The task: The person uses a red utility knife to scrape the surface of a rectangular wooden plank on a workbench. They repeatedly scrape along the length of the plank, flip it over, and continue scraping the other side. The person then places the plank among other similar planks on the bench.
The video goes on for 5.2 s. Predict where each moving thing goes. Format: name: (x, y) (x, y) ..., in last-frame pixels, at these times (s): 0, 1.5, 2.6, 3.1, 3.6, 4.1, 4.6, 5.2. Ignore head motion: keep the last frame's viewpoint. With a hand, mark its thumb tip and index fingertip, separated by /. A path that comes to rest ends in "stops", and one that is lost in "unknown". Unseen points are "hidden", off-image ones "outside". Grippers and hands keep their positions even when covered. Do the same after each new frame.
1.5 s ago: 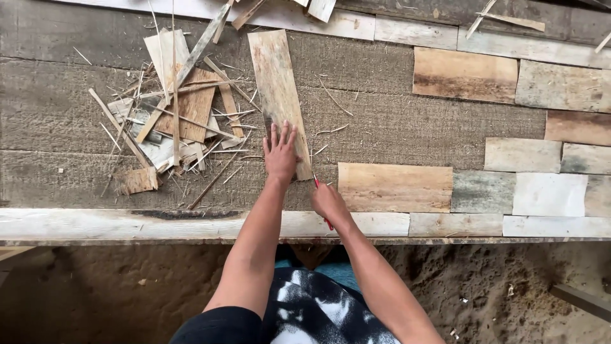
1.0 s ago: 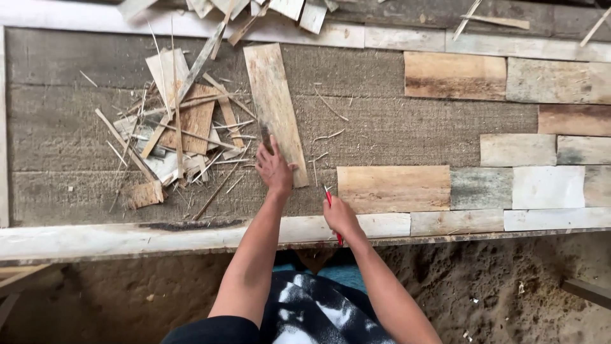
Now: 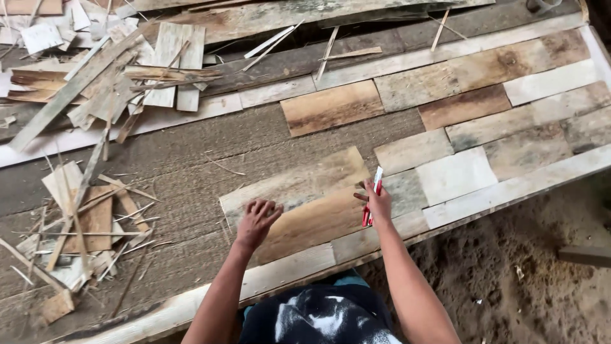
long pale wooden plank with dark stains: (295, 186) (324, 179) (250, 178) (193, 198) (173, 205) (174, 200) stops
red utility knife: (374, 194) (391, 166) (287, 179) (231, 194) (216, 189) (192, 172) (196, 191) (199, 208)
left hand: (268, 215)/(278, 213) (264, 203)/(260, 194) (237, 185)/(236, 187) (184, 206)/(180, 204) (181, 215)/(167, 196) (194, 221)/(179, 198) (192, 223)/(182, 200) (189, 221)/(184, 200)
right hand: (363, 180)/(365, 183) (384, 173)/(383, 169) (267, 178)/(271, 175) (212, 191)/(215, 192) (207, 187)/(214, 195) (188, 183)/(199, 186) (192, 201)/(201, 206) (196, 218)/(204, 226)

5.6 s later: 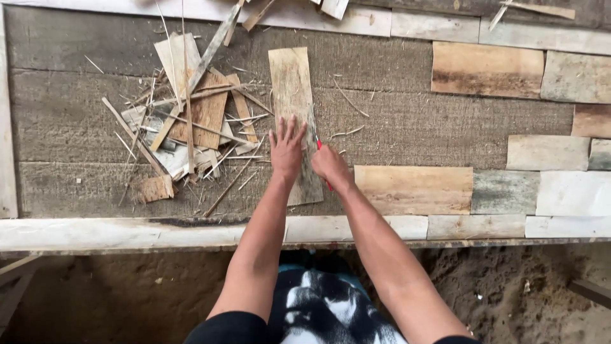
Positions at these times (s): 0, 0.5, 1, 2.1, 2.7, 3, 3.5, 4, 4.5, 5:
long pale wooden plank with dark stains: (295, 122) (295, 122) (293, 121) (294, 121) (296, 123) (295, 127) (295, 129) (292, 132) (329, 106) (376, 110)
red utility knife: (321, 150) (320, 149) (320, 165) (322, 183) (328, 211) (339, 223) (347, 212) (367, 207) (387, 162) (413, 135)
left hand: (304, 151)/(306, 126) (307, 153)/(310, 128) (308, 153)/(309, 128) (310, 177)/(321, 155) (315, 176)/(321, 154) (304, 178)/(299, 144) (315, 188)/(273, 168) (307, 195)/(268, 168) (325, 195)/(300, 165) (307, 172)/(313, 155)
right hand: (317, 160)/(320, 167) (317, 163)/(318, 169) (317, 181)/(317, 184) (318, 200)/(319, 202) (327, 221)/(327, 225) (334, 224)/(333, 232) (339, 210)/(339, 216) (358, 209)/(359, 214) (364, 157)/(367, 159) (394, 129)/(395, 127)

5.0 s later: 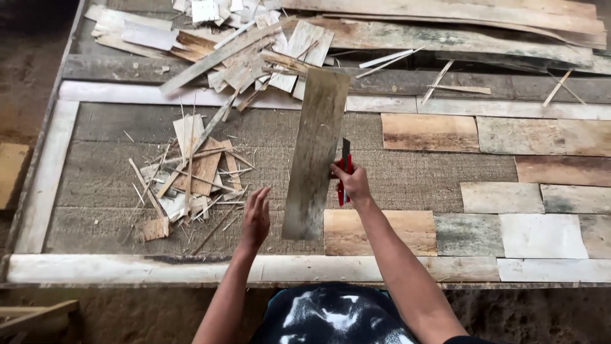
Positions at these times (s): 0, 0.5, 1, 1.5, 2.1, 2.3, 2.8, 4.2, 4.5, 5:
long pale wooden plank with dark stains: (315, 153) (283, 128) (269, 164) (263, 164) stops
red utility knife: (345, 170) (310, 164) (296, 172) (297, 166) (281, 140) (278, 134) (276, 133) (280, 171) (281, 175) (289, 184)
left hand: (267, 203)/(270, 187) (266, 140)/(265, 141) (265, 163)/(256, 153) (268, 169)/(267, 148) (273, 177)/(269, 150) (273, 175)/(268, 148) (272, 175)/(267, 149) (271, 175)/(267, 149) (272, 175)/(267, 150) (275, 180)/(273, 158)
right hand: (329, 166)/(332, 165) (291, 153)/(297, 156) (282, 168)/(285, 167) (290, 163)/(289, 169) (278, 147)/(283, 156) (274, 142)/(279, 150) (272, 141)/(277, 146) (277, 178)/(282, 186) (277, 183)/(282, 192) (287, 187)/(290, 198)

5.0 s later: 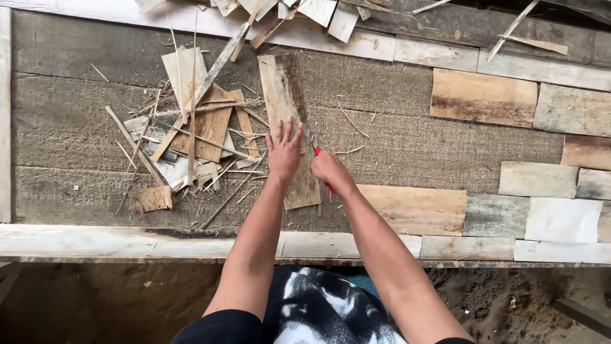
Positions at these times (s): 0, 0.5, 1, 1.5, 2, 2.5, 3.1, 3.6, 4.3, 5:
long pale wooden plank with dark stains: (288, 130) (289, 130) (288, 130) (289, 129) (289, 130) (290, 137) (284, 126) (465, 171) (458, 170) (444, 169)
red utility knife: (320, 159) (328, 174) (315, 145) (316, 156) (325, 188) (354, 230) (391, 235) (534, 209) (526, 177) (518, 182)
left hand: (304, 154)/(303, 126) (304, 153)/(302, 125) (304, 154)/(302, 124) (304, 152)/(302, 124) (302, 153)/(301, 125) (303, 174)/(273, 155) (264, 162)/(264, 158) (435, 183)/(442, 185) (423, 159)/(420, 138) (385, 168)/(375, 154)
right hand: (317, 163)/(319, 175) (327, 178)/(325, 185) (313, 156)/(313, 161) (313, 172)/(314, 177) (320, 195)/(321, 202) (349, 223)/(346, 234) (385, 234)/(383, 242) (521, 199)/(522, 194) (516, 177)/(516, 174) (510, 183)/(505, 178)

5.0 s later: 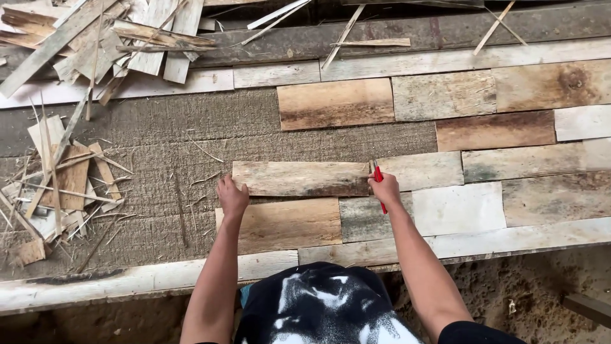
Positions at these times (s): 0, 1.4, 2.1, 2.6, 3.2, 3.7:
long pale wooden plank with dark stains: (301, 179) (347, 149) (367, 138) (368, 137) stops
red utility knife: (379, 179) (424, 154) (445, 146) (446, 141) stops
left hand: (245, 187)/(231, 176) (281, 160)/(277, 152) (307, 150)/(300, 137) stops
right hand: (369, 181)/(368, 177) (415, 151)/(418, 145) (434, 145)/(435, 141) (435, 143)/(436, 138) stops

